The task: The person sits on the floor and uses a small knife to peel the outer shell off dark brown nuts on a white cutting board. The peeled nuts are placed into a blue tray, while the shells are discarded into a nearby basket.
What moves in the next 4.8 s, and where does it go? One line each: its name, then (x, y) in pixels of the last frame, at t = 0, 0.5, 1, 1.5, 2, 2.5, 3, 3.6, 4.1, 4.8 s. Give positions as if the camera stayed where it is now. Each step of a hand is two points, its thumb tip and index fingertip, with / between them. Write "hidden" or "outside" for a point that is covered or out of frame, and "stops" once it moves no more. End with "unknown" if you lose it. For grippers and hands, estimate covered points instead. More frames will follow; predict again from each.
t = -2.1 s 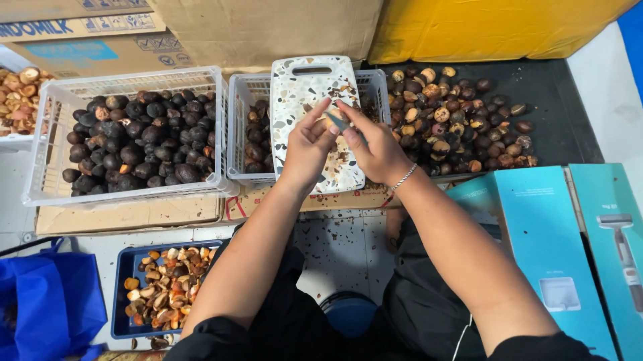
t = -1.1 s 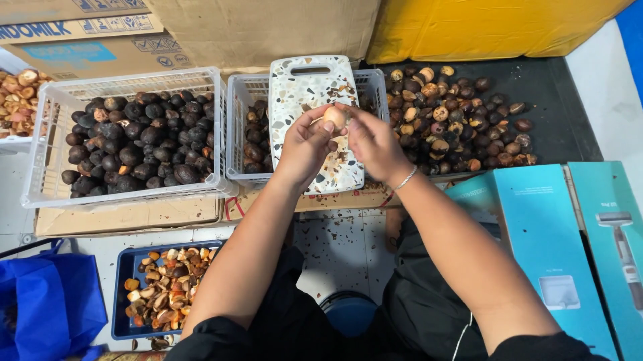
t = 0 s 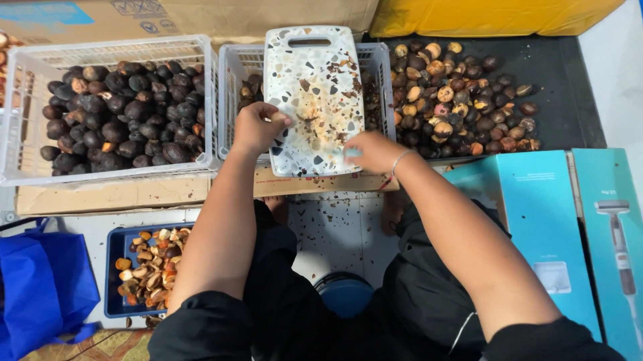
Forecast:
small teal knife: (350, 152) (347, 123) (312, 137) (312, 136) (308, 131) hidden hidden (303, 128) (304, 133) (329, 126)
pale peeled nut piece: (280, 119) (293, 126) (301, 128) (302, 129) (299, 130) (297, 131) (297, 130) (296, 130) (296, 131) (305, 127)
left hand: (288, 121)/(275, 110) (289, 127)/(286, 124) (295, 137)/(294, 128) (295, 135)/(293, 129) (295, 135)/(293, 131) (295, 137)/(296, 132) (293, 137)/(295, 133) (292, 134)/(291, 131) (296, 137)/(294, 132) (309, 145)/(303, 115)
right hand: (348, 160)/(344, 149) (350, 142)/(347, 124) (336, 161)/(316, 140) (330, 163)/(314, 140) (327, 142)/(313, 132) (317, 137)/(320, 137) (313, 133)/(314, 134) (318, 148)/(304, 127) (319, 170)/(304, 134) (362, 154)/(344, 132)

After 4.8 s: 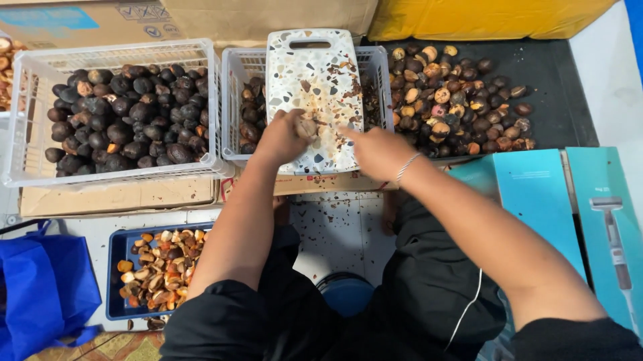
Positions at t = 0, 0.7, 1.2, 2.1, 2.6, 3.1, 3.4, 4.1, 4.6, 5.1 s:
small teal knife: (330, 125) (376, 101) (358, 117) (539, 90) (602, 100) (579, 101) (463, 115) (361, 124) (372, 108) (361, 132)
pale peeled nut piece: (305, 127) (262, 105) (146, 258) hidden hidden hidden hidden hidden hidden hidden
brown nut with pale flesh: hidden hidden hidden hidden hidden (440, 121) (405, 105) (258, 111) (278, 123) (318, 123)
left hand: (310, 145)/(304, 116) (274, 102)/(270, 88) (146, 250)/(143, 248) (286, 133)/(295, 129) (437, 131)/(442, 131) (439, 141)/(439, 129) (412, 113)/(414, 96) (262, 103)/(265, 98) (294, 135)/(292, 116) (322, 138)/(322, 115)
right hand: (362, 151)/(344, 131) (375, 118)/(383, 127) (361, 129)/(376, 144) (532, 87)/(529, 96) (594, 106)/(583, 106) (560, 110)/(558, 114) (464, 137)/(460, 126) (370, 148)/(374, 138) (380, 129)/(385, 121) (373, 146)/(375, 139)

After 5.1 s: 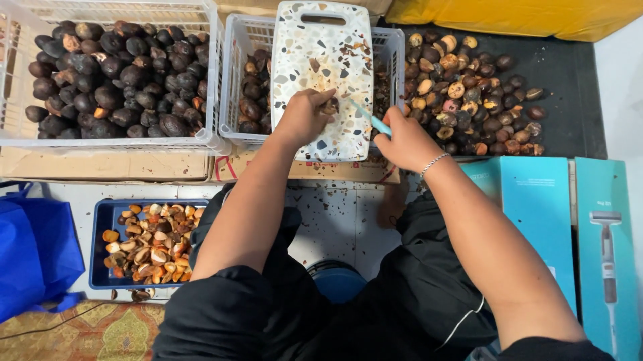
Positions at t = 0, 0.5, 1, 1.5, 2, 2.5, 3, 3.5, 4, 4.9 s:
small teal knife: (373, 119) (349, 125) (354, 129) (352, 129) (352, 122) (349, 126) (346, 126) (347, 127) (350, 124) (342, 120)
left hand: (330, 121)/(333, 97) (324, 128)/(325, 104) (331, 127)/(329, 107) (329, 129)/(329, 107) (328, 128)/(330, 109) (326, 127)/(328, 110) (328, 133)/(335, 112) (328, 128)/(326, 102) (316, 113)/(320, 100) (314, 110)/(315, 100)
right hand: (384, 136)/(386, 129) (372, 138)/(356, 124) (364, 143)/(356, 128) (364, 142)/(368, 139) (360, 138)/(365, 133) (358, 140)/(362, 133) (353, 140)/(360, 138) (358, 139)/(360, 136) (364, 139)/(364, 133) (355, 132)/(353, 125)

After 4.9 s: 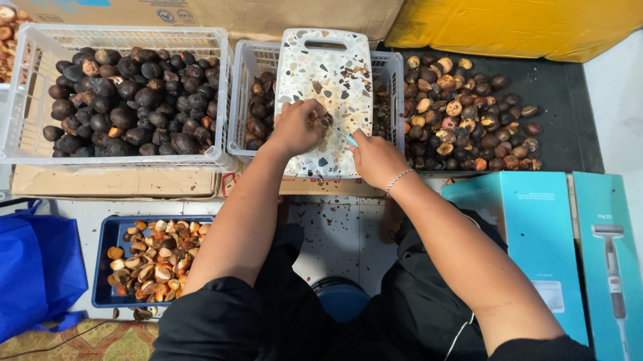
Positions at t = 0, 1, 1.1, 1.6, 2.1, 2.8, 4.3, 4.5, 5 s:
small teal knife: (347, 136) (337, 131) (336, 129) (346, 136) (369, 115) hidden (361, 125) stops
brown nut with pale flesh: (325, 119) (324, 114) (322, 113) (316, 129) (318, 115) (351, 113) (346, 104) (349, 104) (351, 103)
left hand: (319, 128)/(320, 118) (319, 129)/(316, 126) (319, 131)/(315, 127) (316, 141)/(315, 125) (325, 127)/(321, 108) (349, 123)/(352, 103) (346, 110)/(346, 91) stops
right hand: (359, 149)/(357, 141) (341, 144)/(341, 135) (342, 145)/(341, 138) (358, 152)/(357, 145) (374, 133)/(378, 133) (378, 113)/(365, 104) (367, 129)/(358, 98) stops

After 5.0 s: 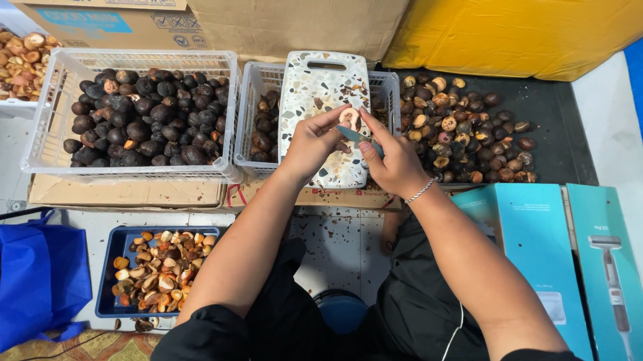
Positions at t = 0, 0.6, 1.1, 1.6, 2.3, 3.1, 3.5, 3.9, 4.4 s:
small teal knife: (359, 138) (359, 138) (361, 136) (358, 141) (365, 128) (380, 118) (374, 116) (360, 123) (363, 121)
brown nut with pale flesh: (350, 118) (353, 122) (356, 125) (353, 126) (355, 134) (347, 120) (342, 118) (352, 122) (344, 120)
left hand: (348, 122)/(348, 106) (351, 125)/(352, 108) (351, 132)/(356, 117) (349, 130)/(354, 115) (354, 134)/(361, 125) (349, 123)/(353, 115) (335, 116)/(353, 121) (346, 122)/(363, 122) (350, 123)/(341, 113)
right hand: (367, 143)/(360, 112) (365, 141)/(358, 109) (369, 138)/(361, 118) (363, 141)/(352, 114) (375, 133)/(360, 118) (376, 123)/(386, 99) (374, 125)/(368, 108) (370, 132)/(358, 111) (370, 127)/(360, 102)

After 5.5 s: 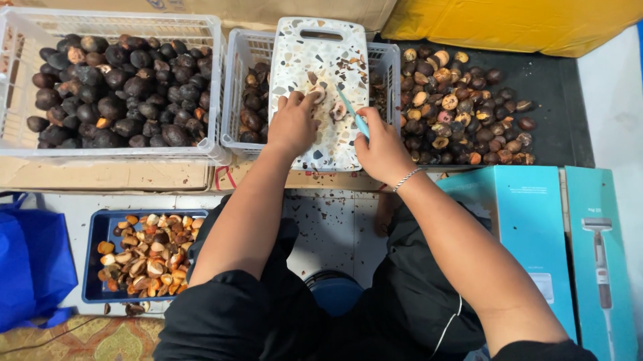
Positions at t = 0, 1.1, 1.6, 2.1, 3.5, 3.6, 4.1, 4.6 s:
small teal knife: (355, 114) (345, 136) (330, 136) (326, 133) (374, 142) (378, 141) (376, 139) (359, 142)
brown nut with pale flesh: (318, 95) (314, 119) (309, 122) (310, 123) (321, 118) (319, 118) (199, 89) (119, 279)
left hand: (316, 124)/(316, 96) (304, 119)/(306, 114) (309, 129)/(309, 121) (310, 130)/(310, 123) (323, 130)/(321, 113) (319, 128)/(318, 115) (202, 92)/(194, 82) (121, 277)/(111, 279)
right hand: (361, 138)/(357, 119) (348, 155)/(348, 144) (339, 157)/(339, 147) (340, 166)/(342, 145) (385, 160)/(390, 159) (385, 162)/(391, 164) (380, 153)/(387, 156) (361, 157)/(374, 136)

